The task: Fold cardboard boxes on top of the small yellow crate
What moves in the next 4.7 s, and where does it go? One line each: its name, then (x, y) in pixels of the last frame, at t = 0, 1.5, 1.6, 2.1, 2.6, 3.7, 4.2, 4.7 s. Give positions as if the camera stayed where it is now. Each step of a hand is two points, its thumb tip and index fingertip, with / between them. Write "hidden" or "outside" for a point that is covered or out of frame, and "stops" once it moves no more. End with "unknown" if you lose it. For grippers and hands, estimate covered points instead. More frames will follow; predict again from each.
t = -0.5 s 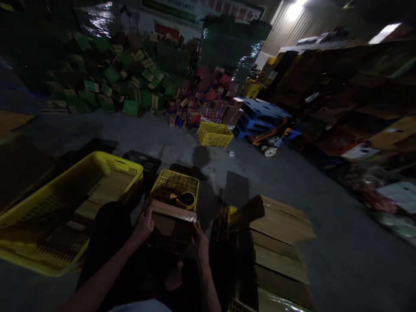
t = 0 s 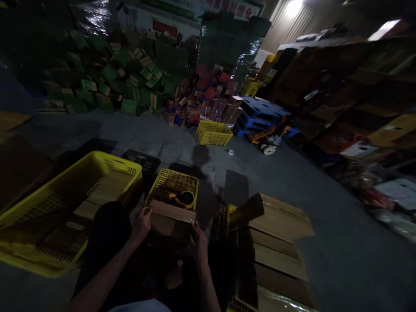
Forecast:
left hand: (147, 217)/(153, 209) (145, 220)/(153, 210) (145, 220)/(152, 210) (147, 222)/(154, 212) (156, 225)/(156, 212) (159, 219)/(157, 211) stops
right hand: (193, 234)/(191, 222) (189, 230)/(187, 222) (189, 230)/(187, 222) (188, 233)/(186, 223) (177, 235)/(186, 223) (187, 225)/(195, 218) (189, 222)/(190, 216) (190, 218)/(193, 217)

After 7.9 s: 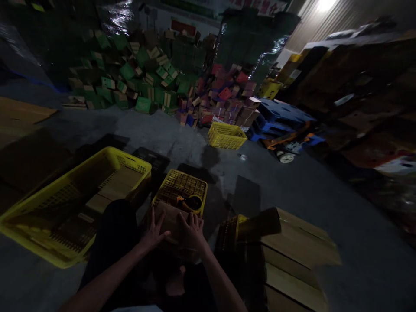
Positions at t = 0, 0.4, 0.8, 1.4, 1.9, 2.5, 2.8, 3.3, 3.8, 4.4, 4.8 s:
left hand: (167, 230)/(164, 211) (168, 237)/(166, 216) (157, 222)/(152, 210) (158, 224)/(154, 209) (161, 228)/(164, 212) (169, 247)/(172, 222) (169, 245)/(172, 222) (168, 224)/(162, 205) (171, 232)/(168, 207) stops
right hand: (179, 247)/(181, 213) (178, 248)/(181, 212) (179, 243)/(181, 212) (186, 232)/(183, 212) (184, 232)/(182, 211) (179, 231)/(181, 211) (172, 236)/(182, 212) (176, 249)/(181, 211) (176, 241)/(181, 212) (195, 228)/(200, 224) (196, 228)/(200, 224)

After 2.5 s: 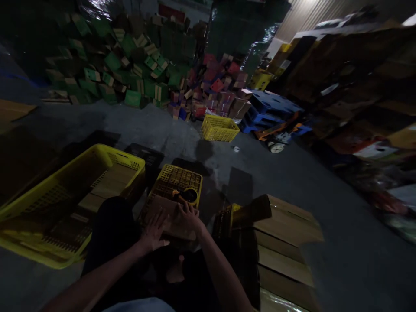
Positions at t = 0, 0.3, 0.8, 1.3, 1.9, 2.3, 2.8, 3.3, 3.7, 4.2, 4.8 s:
left hand: (168, 239)/(170, 215) (168, 237)/(170, 215) (166, 217)/(159, 199) (170, 225)/(165, 201) (168, 225)/(163, 201) (168, 226)/(163, 201) (168, 230)/(164, 204) (165, 230)/(161, 209) (168, 234)/(163, 210) stops
right hand: (177, 223)/(178, 204) (171, 229)/(179, 205) (175, 240)/(178, 205) (175, 233)/(178, 205) (192, 219)/(197, 215) (194, 219)/(198, 215) (194, 223)/(198, 219) (194, 223)/(198, 219) (194, 223)/(197, 218) (179, 225)/(189, 213) unknown

